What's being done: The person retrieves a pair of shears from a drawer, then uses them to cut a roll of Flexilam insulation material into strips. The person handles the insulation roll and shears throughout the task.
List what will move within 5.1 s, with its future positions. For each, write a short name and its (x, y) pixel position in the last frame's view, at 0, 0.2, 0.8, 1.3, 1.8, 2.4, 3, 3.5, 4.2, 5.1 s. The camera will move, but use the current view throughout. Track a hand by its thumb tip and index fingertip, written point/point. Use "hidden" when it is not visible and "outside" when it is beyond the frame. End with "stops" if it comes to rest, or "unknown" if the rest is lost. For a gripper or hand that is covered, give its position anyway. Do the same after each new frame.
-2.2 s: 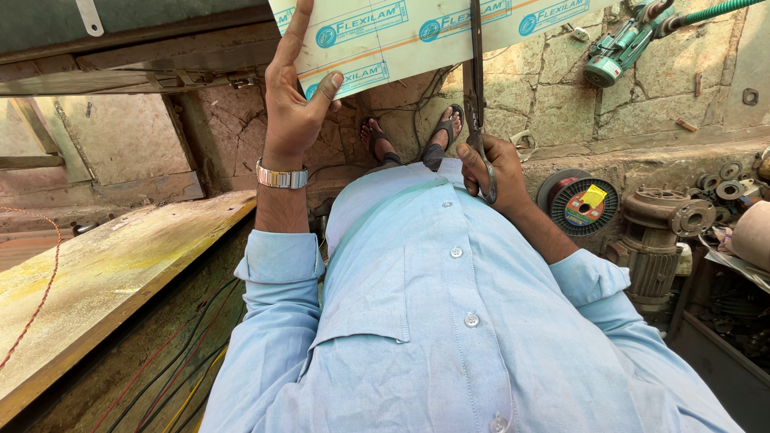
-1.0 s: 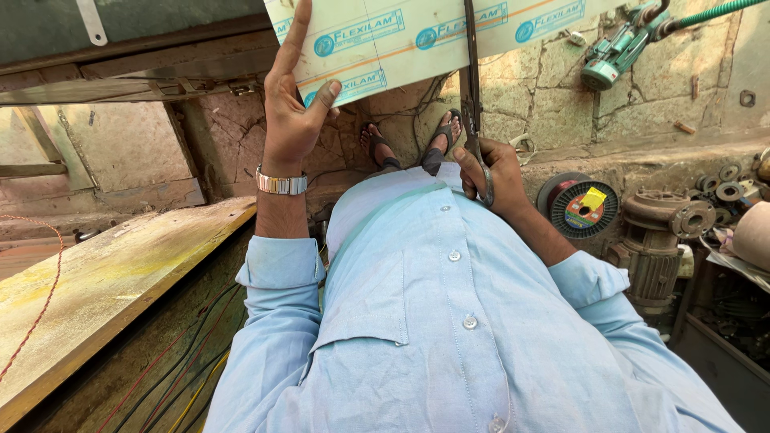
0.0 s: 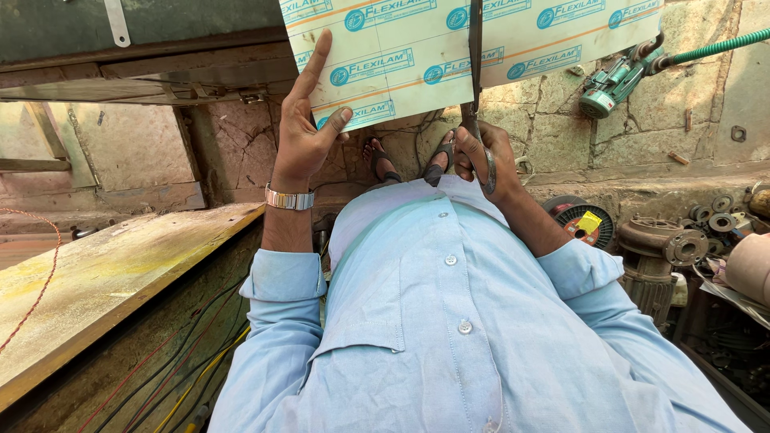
left hand: (353, 114)/(325, 38) (353, 114)/(326, 41) (353, 114)/(327, 41) (355, 114)/(327, 41) (357, 114)/(326, 44) (350, 121)/(323, 45) (354, 125)/(324, 51) (353, 125)/(324, 50) (353, 126)/(325, 52) (333, 83)/(299, 10)

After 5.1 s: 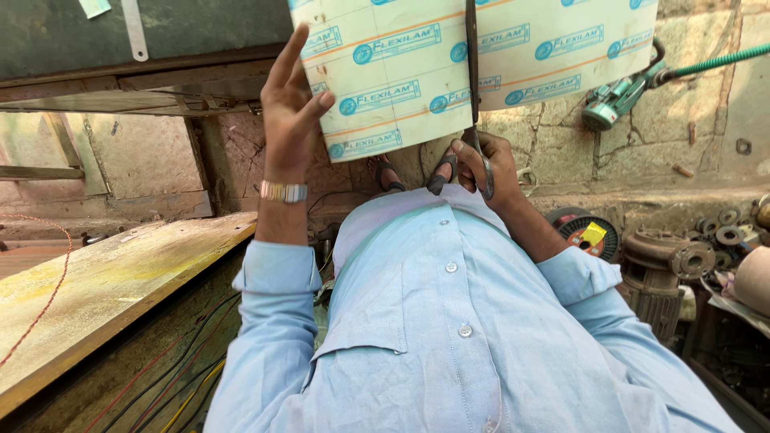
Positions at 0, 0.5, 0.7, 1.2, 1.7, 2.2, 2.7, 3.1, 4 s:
large metal shears: (474, 108) (478, 80) (483, 79) (482, 81) (487, 175) (292, 29) (225, 3) (241, 0) outside
large Flexilam insulation sheet: (461, 65) (462, 52) (469, 49) (501, 17) outside stops
small Flexilam strip: (94, 5) (94, 5) (94, 5) (94, 5) (94, 5) (94, 5) (94, 5) outside outside
left hand: (338, 97)/(307, 29) (365, 101)/(328, 17) (366, 100)/(332, 14) (367, 96)/(328, 23) (231, 52)/(176, 11) (85, 5)/outside (86, 6)/outside outside outside
right hand: (457, 142)/(455, 156) (460, 145)/(456, 152) (466, 145)/(455, 144) (472, 144)/(467, 149) (501, 204)/(511, 208) (294, 92)/(316, 96) (224, 56)/(259, 68) (244, 53)/(274, 65) (88, 51)/(145, 45)

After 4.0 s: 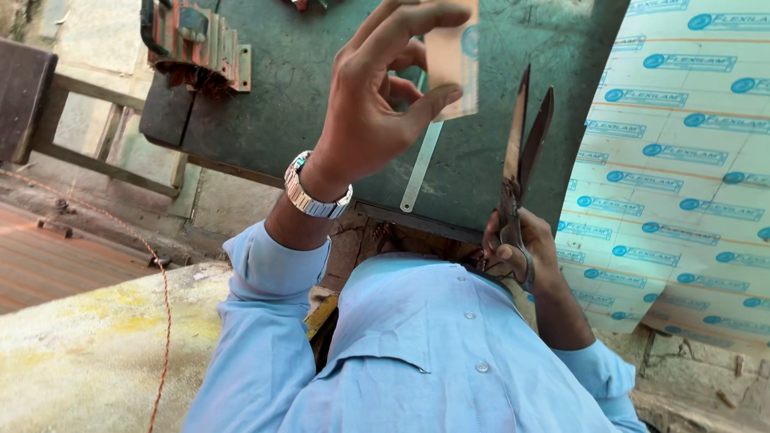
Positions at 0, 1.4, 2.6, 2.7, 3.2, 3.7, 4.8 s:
large metal shears: (511, 190) (497, 194) (496, 190) (495, 190) (488, 195) stops
small Flexilam strip: (454, 60) (498, 99) (498, 97) (499, 94) (480, 103) (477, 105) (484, 110)
left hand: (457, 85)/(450, 23) (488, 122)/(487, 93) (419, 95)/(447, 45) (437, 106)/(459, 50) (483, 138)/(461, 89) (478, 138)/(454, 92) (481, 145)/(459, 104)
right hand: (502, 254)/(490, 231) (478, 260)/(475, 241) (481, 255)/(475, 241) (480, 252)/(475, 239) (471, 256)/(468, 243) (467, 252)/(468, 242) (463, 246)/(470, 245)

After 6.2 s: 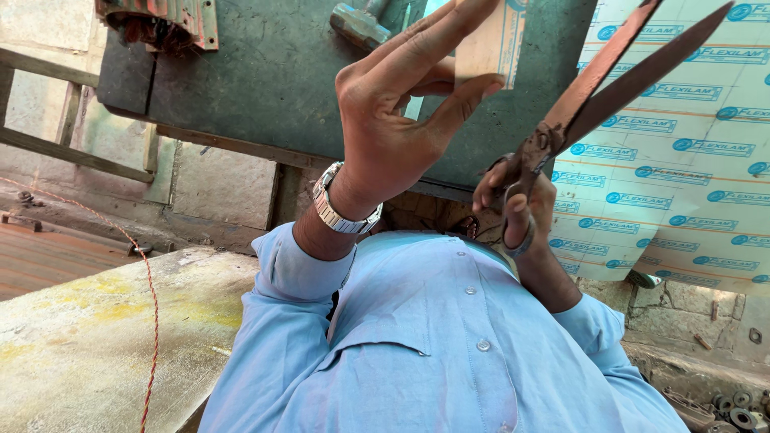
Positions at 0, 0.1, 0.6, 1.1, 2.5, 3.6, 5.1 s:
large metal shears: (541, 142) (541, 142) (527, 146) (516, 151) (515, 161) (491, 170) (584, 295)
small Flexilam strip: (491, 43) (487, 40) (496, 33) (492, 35) (315, 65) stops
left hand: (491, 81)/(471, 17) (490, 78)/(469, 12) (489, 70)/(467, 9) (477, 62)/outside (310, 75)/(295, 57) (280, 96)/(255, 80) (524, 263)/(521, 241)
right hand: (520, 203)/(494, 183) (521, 204)/(496, 183) (501, 209)/(487, 189) (492, 210)/(482, 193) (500, 196)/(496, 205) (473, 201)/(480, 209) (579, 349)/(566, 339)

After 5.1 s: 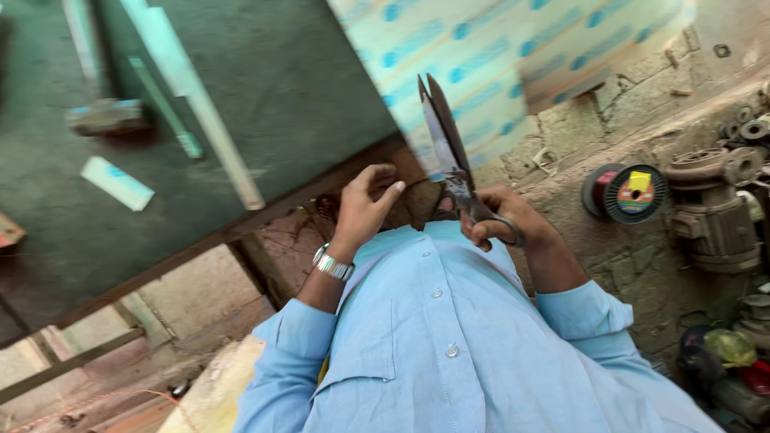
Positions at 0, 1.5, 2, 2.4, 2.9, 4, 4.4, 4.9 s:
large metal shears: (457, 180) (553, 92) (557, 90) (553, 81) (554, 86) (563, 89) stops
large Flexilam insulation sheet: (505, 54) (541, 5) (556, 3) (542, 0) outside (554, 22) stops
left hand: (399, 186)/(389, 168) (475, 138)/(446, 64) (496, 136)/(453, 71) (480, 124)/(445, 74) (476, 84)/(446, 36) (474, 96)/(435, 32) (474, 96)/(431, 30) (469, 99)/(427, 38)
right hand: (474, 233)/(473, 228) (568, 135)/(547, 146) (571, 148)/(545, 136) (565, 131)/(547, 139) (562, 132)/(544, 144) (576, 136)/(545, 145) (582, 134)/(544, 145) (579, 136)/(537, 139)

